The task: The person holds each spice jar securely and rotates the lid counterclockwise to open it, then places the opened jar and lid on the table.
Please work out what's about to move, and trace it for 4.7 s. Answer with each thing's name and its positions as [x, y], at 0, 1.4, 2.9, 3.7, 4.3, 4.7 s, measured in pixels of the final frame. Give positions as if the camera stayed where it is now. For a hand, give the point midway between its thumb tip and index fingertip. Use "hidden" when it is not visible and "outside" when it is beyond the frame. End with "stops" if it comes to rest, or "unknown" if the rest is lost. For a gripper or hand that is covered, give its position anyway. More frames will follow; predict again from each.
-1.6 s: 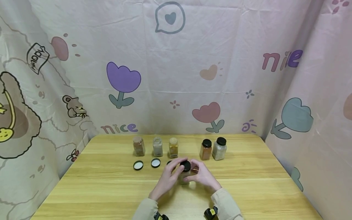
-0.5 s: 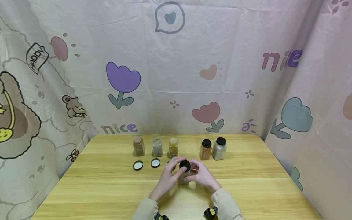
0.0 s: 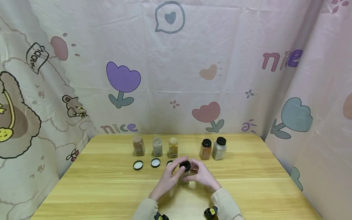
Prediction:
black lid with white lining: [185, 166] [185, 165] [185, 165] [184, 164] [177, 160] [175, 160]
left hand: [183, 165] [185, 167] [185, 166] [184, 165] [178, 158] [173, 156]

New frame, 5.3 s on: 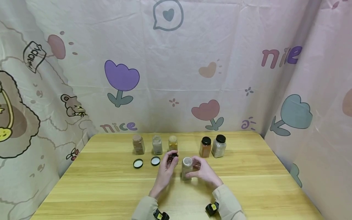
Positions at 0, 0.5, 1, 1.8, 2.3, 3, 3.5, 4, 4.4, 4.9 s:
jar of pale gray spice: [187, 169] [190, 160] [190, 150] [188, 147] stops
black lid with white lining: [173, 159] [179, 166] [181, 170] [185, 167] [187, 165] stops
left hand: [174, 156] [179, 167] [182, 172] [185, 168] [187, 167] [187, 163] [185, 163] [180, 158] [178, 158] [177, 158]
right hand: [183, 171] [186, 160] [185, 150] [188, 145] [193, 141] [199, 139] [198, 140] [199, 139] [200, 139] [201, 141]

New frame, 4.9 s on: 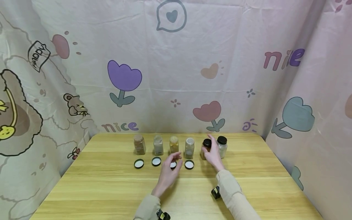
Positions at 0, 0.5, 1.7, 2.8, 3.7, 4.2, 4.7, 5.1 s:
jar of red-orange spice: [206, 151] [206, 155] [205, 167] [186, 174] stops
black lid with white lining: [207, 142] [208, 147] [206, 158] [186, 165] stops
left hand: [178, 159] [178, 160] [176, 160] [183, 164] [184, 166] [185, 167] [184, 164] [183, 164]
right hand: [202, 142] [202, 147] [200, 164] [180, 173] stops

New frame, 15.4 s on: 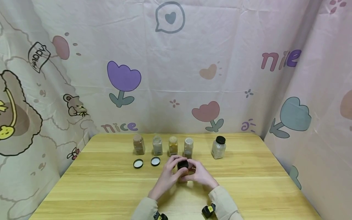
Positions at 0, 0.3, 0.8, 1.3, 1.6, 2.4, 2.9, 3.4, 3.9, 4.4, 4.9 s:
jar of red-orange spice: [183, 174] [183, 174] [183, 173] [183, 172] [185, 172] [194, 170] [199, 168] [202, 161] [202, 153] [202, 150] [202, 148]
black lid with white lining: [183, 165] [182, 165] [180, 163] [174, 160] [173, 160] [181, 167] [186, 170] [191, 171] [196, 170] [200, 169] [202, 166]
left hand: [184, 166] [183, 166] [181, 162] [174, 158] [174, 159] [181, 170] [186, 172] [191, 174] [196, 172] [198, 170] [200, 168]
right hand: [178, 174] [178, 174] [178, 176] [178, 174] [180, 174] [190, 172] [194, 169] [198, 160] [200, 153] [201, 149] [202, 147]

